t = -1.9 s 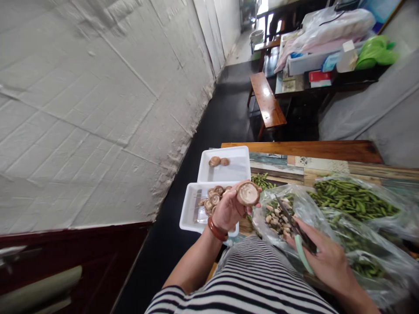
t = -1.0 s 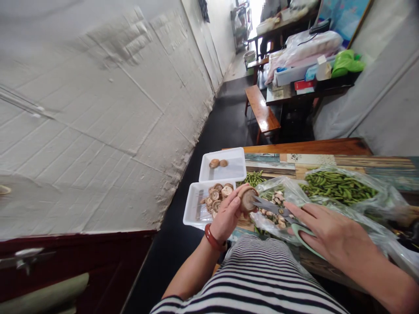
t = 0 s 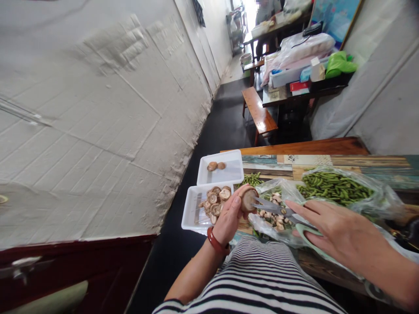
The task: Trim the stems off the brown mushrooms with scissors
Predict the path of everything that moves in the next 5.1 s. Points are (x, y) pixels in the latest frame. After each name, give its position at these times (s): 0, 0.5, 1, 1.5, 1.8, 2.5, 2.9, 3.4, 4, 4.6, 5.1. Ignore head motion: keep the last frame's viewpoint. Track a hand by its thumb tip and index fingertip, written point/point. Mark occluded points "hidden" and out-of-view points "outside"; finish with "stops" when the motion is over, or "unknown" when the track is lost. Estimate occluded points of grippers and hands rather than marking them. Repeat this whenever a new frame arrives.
scissors with mint-green handles: (289, 215) (287, 215) (287, 217) (286, 218) (288, 218) (288, 220) (290, 226) (293, 223) (293, 220) stops
brown mushroom: (249, 201) (250, 202) (252, 205) (250, 206) (250, 206) (252, 207) (253, 207) (253, 206) (251, 208) (253, 212) (255, 211)
left hand: (239, 195)/(251, 186) (241, 201)/(249, 188) (243, 204)/(250, 191) (240, 202)/(250, 190) (242, 202)/(250, 190) (240, 202)/(254, 191) (241, 201)/(257, 194) (241, 200)/(256, 193) (238, 200)/(255, 195) (244, 205)/(258, 198) (244, 204)/(255, 196)
right hand: (306, 221)/(287, 204) (300, 222)/(284, 206) (305, 223)/(285, 212) (306, 222)/(284, 210) (302, 225)/(286, 210) (309, 225)/(285, 211) (298, 231)/(285, 217) (310, 232)/(293, 214) (317, 230)/(294, 211) (316, 219)/(290, 210) (316, 222)/(293, 210)

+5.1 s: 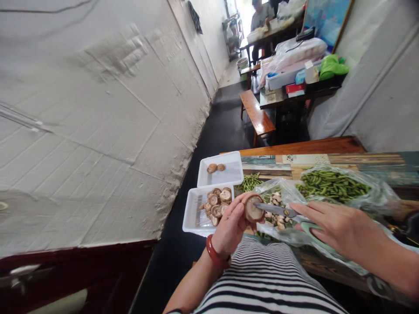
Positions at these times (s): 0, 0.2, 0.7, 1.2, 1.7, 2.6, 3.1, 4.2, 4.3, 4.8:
scissors with mint-green handles: (292, 215) (298, 215) (295, 217) (294, 218) (296, 216) (294, 218) (295, 221) (299, 228) (299, 228) (302, 230)
left hand: (244, 202)/(254, 194) (243, 202)/(251, 191) (246, 204)/(249, 191) (248, 205)/(251, 191) (247, 203)/(252, 189) (248, 205)/(253, 190) (254, 208)/(260, 194) (256, 214)/(259, 194) (257, 217)/(258, 194) (259, 223)/(259, 196)
right hand: (314, 218)/(291, 206) (314, 220)/(297, 207) (307, 225)/(292, 210) (304, 229)/(289, 214) (314, 227)/(293, 212) (309, 225)/(289, 211) (311, 227)/(290, 217) (310, 240)/(294, 222) (310, 242)/(295, 222) (313, 244)/(297, 224)

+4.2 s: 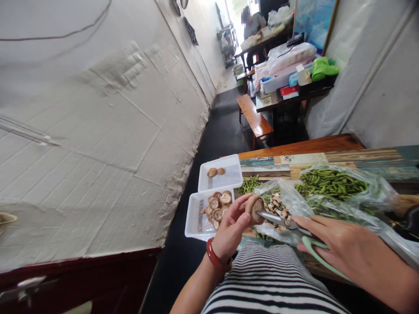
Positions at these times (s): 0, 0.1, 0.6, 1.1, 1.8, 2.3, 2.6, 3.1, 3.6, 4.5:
scissors with mint-green handles: (294, 227) (295, 227) (297, 228) (294, 230) (287, 227) (285, 229) (292, 224) (259, 199) (261, 205) (272, 213)
brown mushroom: (255, 209) (255, 209) (255, 210) (249, 204) (248, 207) (246, 207) (247, 207) (252, 210) (251, 210) (230, 211)
left hand: (250, 214)/(253, 195) (251, 217)/(252, 195) (253, 222)/(253, 196) (244, 218)/(240, 189) (251, 226)/(242, 194) (244, 223)/(239, 193) (245, 222)/(241, 193) (256, 227)/(249, 196) (253, 225)/(248, 197) (231, 212)/(233, 206)
right hand: (305, 238)/(289, 221) (305, 240)/(290, 221) (308, 242)/(292, 223) (302, 249)/(290, 225) (293, 242)/(282, 221) (287, 236)/(277, 222) (281, 225)/(278, 211) (265, 209)/(255, 190) (257, 214)/(253, 193) (273, 218)/(272, 207)

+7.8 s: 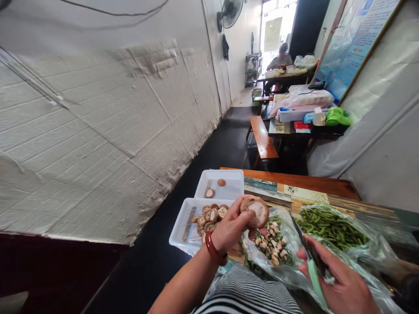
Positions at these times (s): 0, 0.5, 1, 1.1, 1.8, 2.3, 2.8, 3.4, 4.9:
scissors with mint-green handles: (310, 258) (298, 255) (295, 256) (293, 257) (294, 254) (294, 253) (296, 252) (301, 254) (297, 261)
brown mushroom: (255, 212) (252, 229) (249, 233) (248, 234) (252, 236) (257, 238) (261, 239) (256, 235) (258, 233)
left hand: (257, 212)/(259, 202) (261, 237)/(257, 218) (254, 260)/(251, 217) (252, 259)/(251, 219) (250, 260)/(249, 215) (256, 262)/(255, 219) (258, 260)/(258, 220) (263, 263)/(251, 218) (260, 254)/(246, 214)
right hand: (301, 262)/(301, 239) (298, 278)/(292, 245) (309, 275)/(292, 244) (309, 275)/(292, 245) (314, 269)/(293, 243) (313, 265)/(292, 247) (322, 263)/(297, 250) (323, 265)/(300, 248) (305, 280)/(295, 251)

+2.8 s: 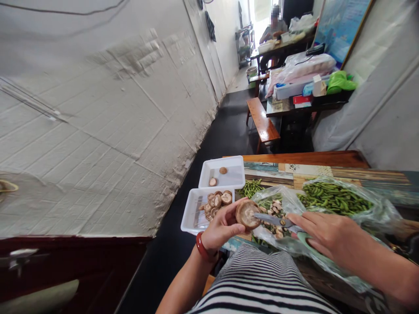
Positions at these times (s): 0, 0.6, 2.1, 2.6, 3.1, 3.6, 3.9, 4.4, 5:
left hand: (247, 233)/(249, 199) (253, 235)/(242, 198) (248, 227)/(235, 195) (250, 228)/(236, 196) (254, 229)/(242, 195) (252, 226)/(240, 191) (252, 225)/(239, 192) (254, 228)/(241, 194) (252, 225)/(238, 192)
right hand: (313, 230)/(288, 221) (312, 232)/(291, 219) (295, 245)/(285, 222) (294, 247)/(281, 221) (297, 236)/(284, 225) (299, 243)/(286, 222) (295, 249)/(282, 222) (293, 243)/(281, 224) (300, 248)/(283, 225)

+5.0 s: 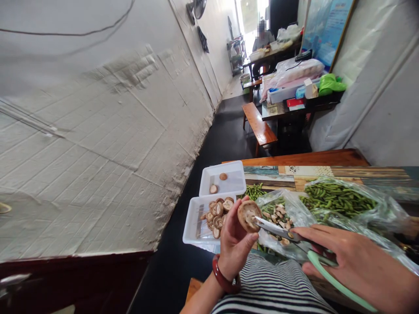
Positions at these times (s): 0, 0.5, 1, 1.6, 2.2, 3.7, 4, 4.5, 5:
scissors with mint-green handles: (295, 238) (290, 239) (289, 243) (296, 239) (297, 238) (303, 243) (322, 245) (327, 242) (311, 235)
brown mushroom: (249, 216) (248, 217) (249, 220) (252, 219) (264, 217) (275, 214) (272, 216) (269, 226) (268, 225)
left hand: (257, 236)/(240, 201) (256, 237)/(239, 203) (257, 238)/(240, 205) (254, 237)/(242, 202) (268, 235)/(255, 200) (275, 224)/(266, 199) (264, 214)/(268, 202) (256, 208)/(271, 213) (269, 232)/(272, 212)
right hand: (310, 258)/(289, 233) (301, 259)/(283, 236) (295, 258)/(285, 253) (302, 251)/(293, 230) (301, 248)/(292, 229) (302, 254)/(294, 237) (318, 252)/(311, 234) (333, 257)/(323, 233) (342, 245)/(314, 226)

